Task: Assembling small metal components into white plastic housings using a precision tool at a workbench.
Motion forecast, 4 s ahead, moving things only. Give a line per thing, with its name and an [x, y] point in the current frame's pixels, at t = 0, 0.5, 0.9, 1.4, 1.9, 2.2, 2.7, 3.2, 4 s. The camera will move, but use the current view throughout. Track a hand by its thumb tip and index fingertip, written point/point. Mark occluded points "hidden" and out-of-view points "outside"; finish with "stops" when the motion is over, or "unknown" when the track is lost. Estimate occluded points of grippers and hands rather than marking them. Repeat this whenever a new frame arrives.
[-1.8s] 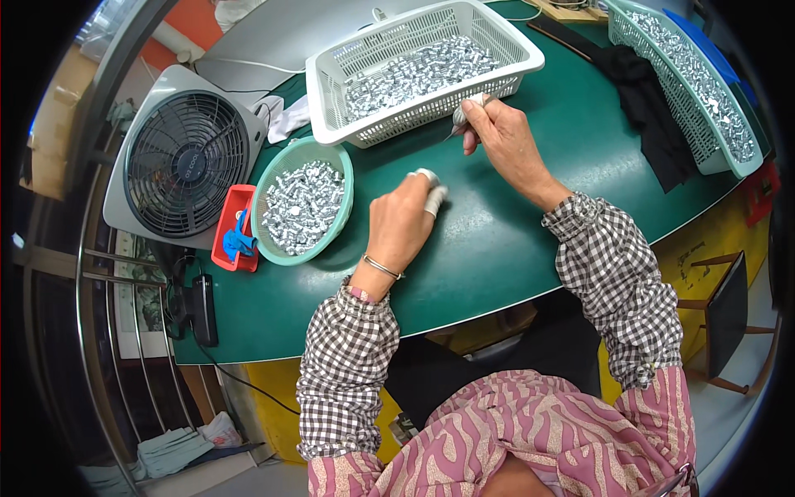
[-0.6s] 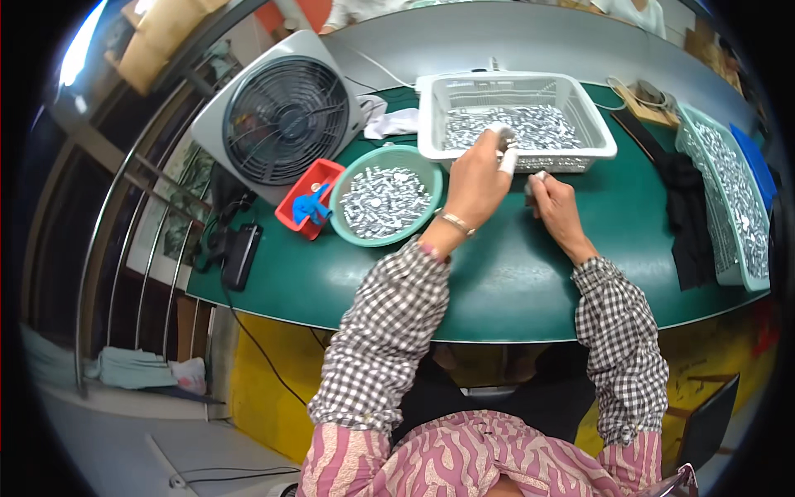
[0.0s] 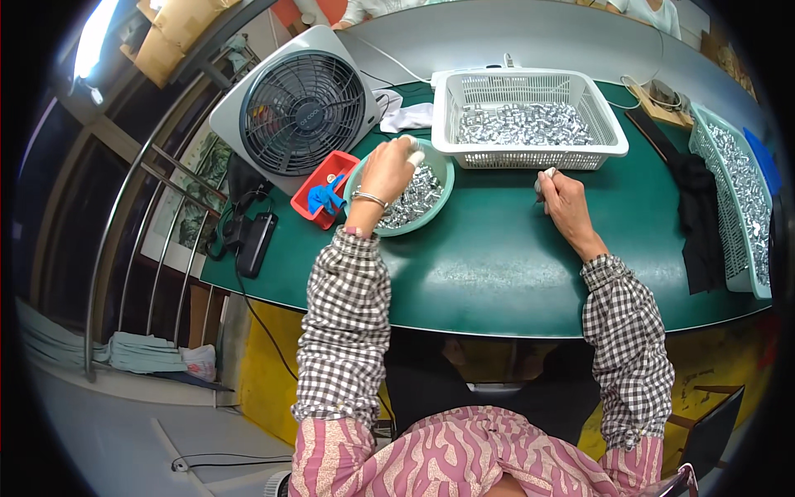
thin metal hand tool: hidden hidden hidden [551, 227] [549, 227] [547, 231] [553, 231] [542, 224] [532, 220]
small silver metal component: hidden hidden [506, 203] [514, 210] [513, 213] [515, 211] [525, 205] stops
left hand: [415, 158]/[416, 147] [440, 176]/[442, 165] [501, 197]/[510, 189] [501, 205]/[514, 197] [500, 207]/[514, 201] [501, 202]/[517, 200] [510, 193]/[530, 203] [521, 191]/[539, 209] [518, 184]/[534, 205]
right hand: [541, 175]/[543, 193] [544, 176]/[545, 194] [549, 186]/[548, 187] [537, 216]/[536, 207] [534, 220]/[534, 211] [533, 222]/[533, 212] [538, 221]/[540, 227] [539, 221]/[550, 230] [529, 214]/[535, 219]

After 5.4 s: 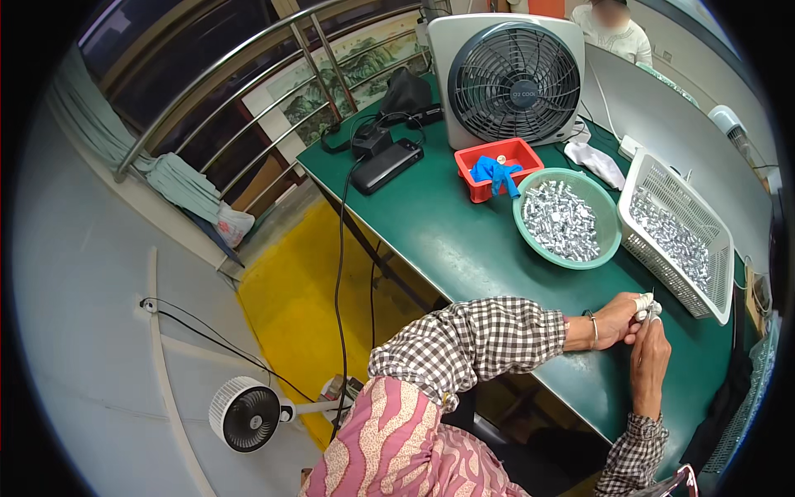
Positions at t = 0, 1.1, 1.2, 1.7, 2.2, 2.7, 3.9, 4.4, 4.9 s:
thin metal hand tool: [646, 327] [653, 335] [648, 341] [647, 335] [648, 342] stops
left hand: [651, 295]/[654, 314] [652, 298]/[654, 317] [651, 295]/[654, 313] [651, 301]/[654, 319] [650, 292]/[652, 310] [652, 298]/[655, 314] [653, 297]/[655, 313] [653, 298]/[654, 313] [645, 290]/[649, 294]

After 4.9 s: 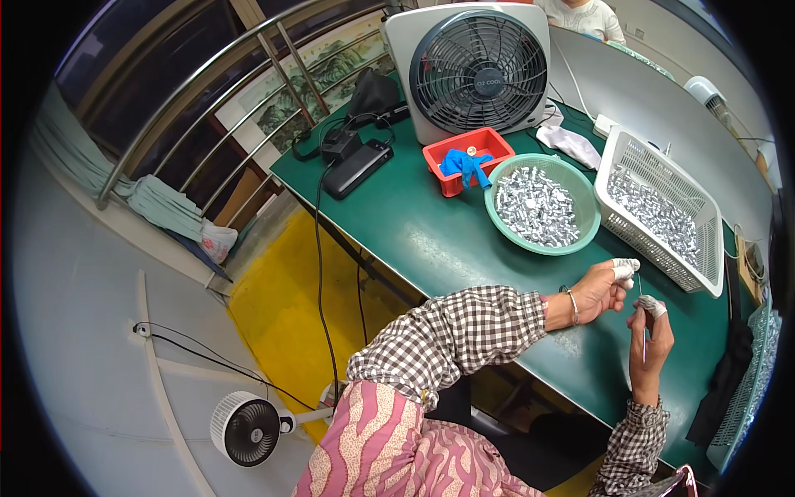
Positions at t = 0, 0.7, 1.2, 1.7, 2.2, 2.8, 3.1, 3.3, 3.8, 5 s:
thin metal hand tool: [643, 322] [653, 318] [643, 311] [646, 310] [655, 308] [665, 292] [670, 291] [672, 291] [667, 287] [662, 289]
small silver metal component: [632, 271] [621, 280] [622, 287] [626, 289] [629, 290] [622, 291] [625, 276] hidden hidden hidden
left hand: [630, 268]/[636, 272] [617, 264]/[627, 271] [619, 272]/[628, 280] [624, 278]/[631, 284] [626, 278]/[633, 285] [624, 284]/[628, 288] [627, 276]/[627, 273] [620, 294]/[620, 284] [609, 297]/[609, 288] [547, 211]/[546, 201]
right hand: [637, 313]/[641, 302] [645, 307]/[643, 296] [638, 303]/[637, 294] [645, 300]/[641, 294] [645, 300]/[643, 293] [656, 290]/[646, 295] [665, 288]/[656, 292] [665, 287]/[656, 292] [660, 285]/[653, 290] [656, 286]/[652, 291]

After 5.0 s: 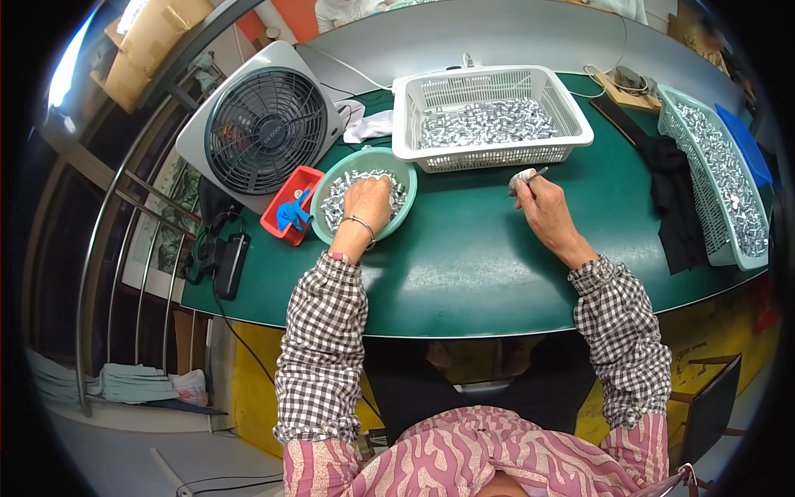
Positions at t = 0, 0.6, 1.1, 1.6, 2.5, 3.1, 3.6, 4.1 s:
thin metal hand tool: [528, 181] [539, 184] [524, 210] [524, 207] [541, 207] [534, 214] [525, 223] [505, 226]
small silver metal component: hidden [478, 198] [482, 206] [480, 200] [494, 198] [487, 194] [496, 205] [497, 198]
left hand: [385, 197]/[380, 189] [466, 191]/[478, 189] [469, 198]/[481, 194] [482, 207]/[484, 194] [503, 207]/[498, 199] [492, 196]/[489, 191] [486, 190]/[502, 205] [487, 182]/[502, 202]
right hand: [518, 184]/[520, 191] [526, 184]/[523, 186] [508, 207]/[505, 202] [509, 206]/[507, 199] [517, 205]/[510, 199] [516, 203]/[509, 202] [511, 215]/[515, 221] [497, 217]/[508, 223]

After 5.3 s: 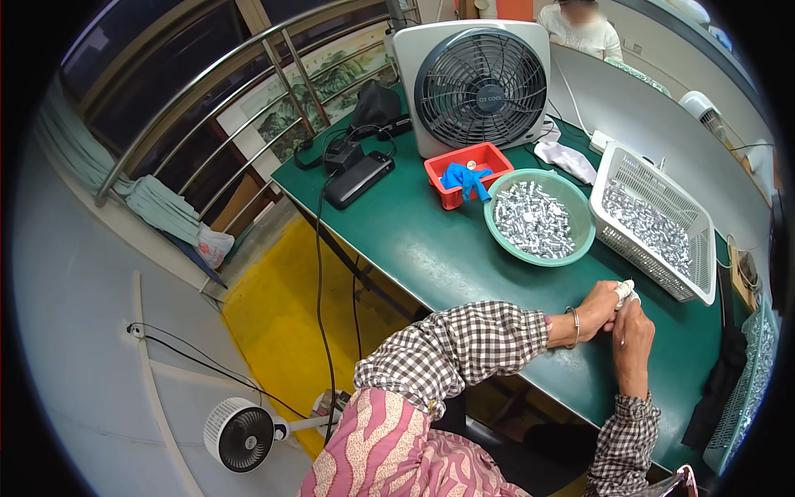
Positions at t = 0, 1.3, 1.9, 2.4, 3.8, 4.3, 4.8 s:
thin metal hand tool: [625, 317] [629, 328] [620, 320] [620, 321] [641, 306] [632, 308] [640, 298]
small silver metal component: [631, 294] [635, 294] [621, 291] [621, 291] [611, 281] [612, 284] [618, 288]
left hand: [630, 282]/[630, 304] [629, 286]/[634, 302] [619, 278]/[628, 294] [621, 278]/[628, 296] [609, 267]/[618, 272] [611, 271]/[619, 276] [616, 277]/[623, 284]
right hand: [623, 307]/[625, 316] [628, 311]/[625, 320] [619, 308]/[622, 319] [620, 306]/[622, 318] [634, 300]/[636, 294] [630, 301]/[633, 294] [637, 297]/[635, 293]

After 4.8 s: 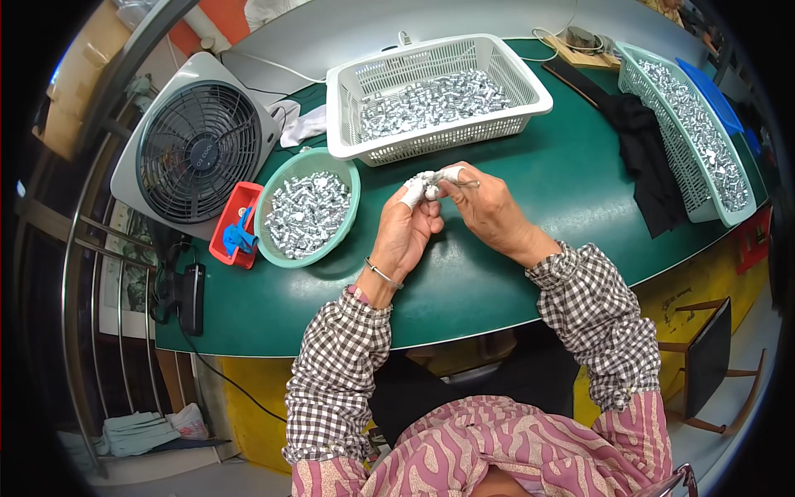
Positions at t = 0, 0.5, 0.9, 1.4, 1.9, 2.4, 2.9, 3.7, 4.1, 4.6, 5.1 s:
thin metal hand tool: [452, 181] [467, 175] [460, 176] [475, 154] [478, 151] [475, 158] [476, 154] [470, 162] [474, 160] [472, 158] [468, 151]
left hand: [418, 183]/[432, 180] [422, 182]/[436, 180] [422, 181]/[435, 178] [432, 184]/[437, 176] [422, 182]/[418, 174] [445, 207]/[439, 199] [423, 111]/[412, 102] [324, 197]/[311, 182] [304, 223]/[288, 211] [327, 186]/[316, 187] [332, 186]/[307, 195]
right hand: [447, 184]/[444, 181] [453, 181]/[450, 177] [451, 175]/[449, 174] [470, 146]/[462, 163] [480, 139]/[476, 155] [472, 147]/[470, 162] [472, 145]/[471, 163] [472, 147]/[469, 165] [476, 146]/[473, 163] [475, 144]/[473, 160] [468, 141]/[467, 159]

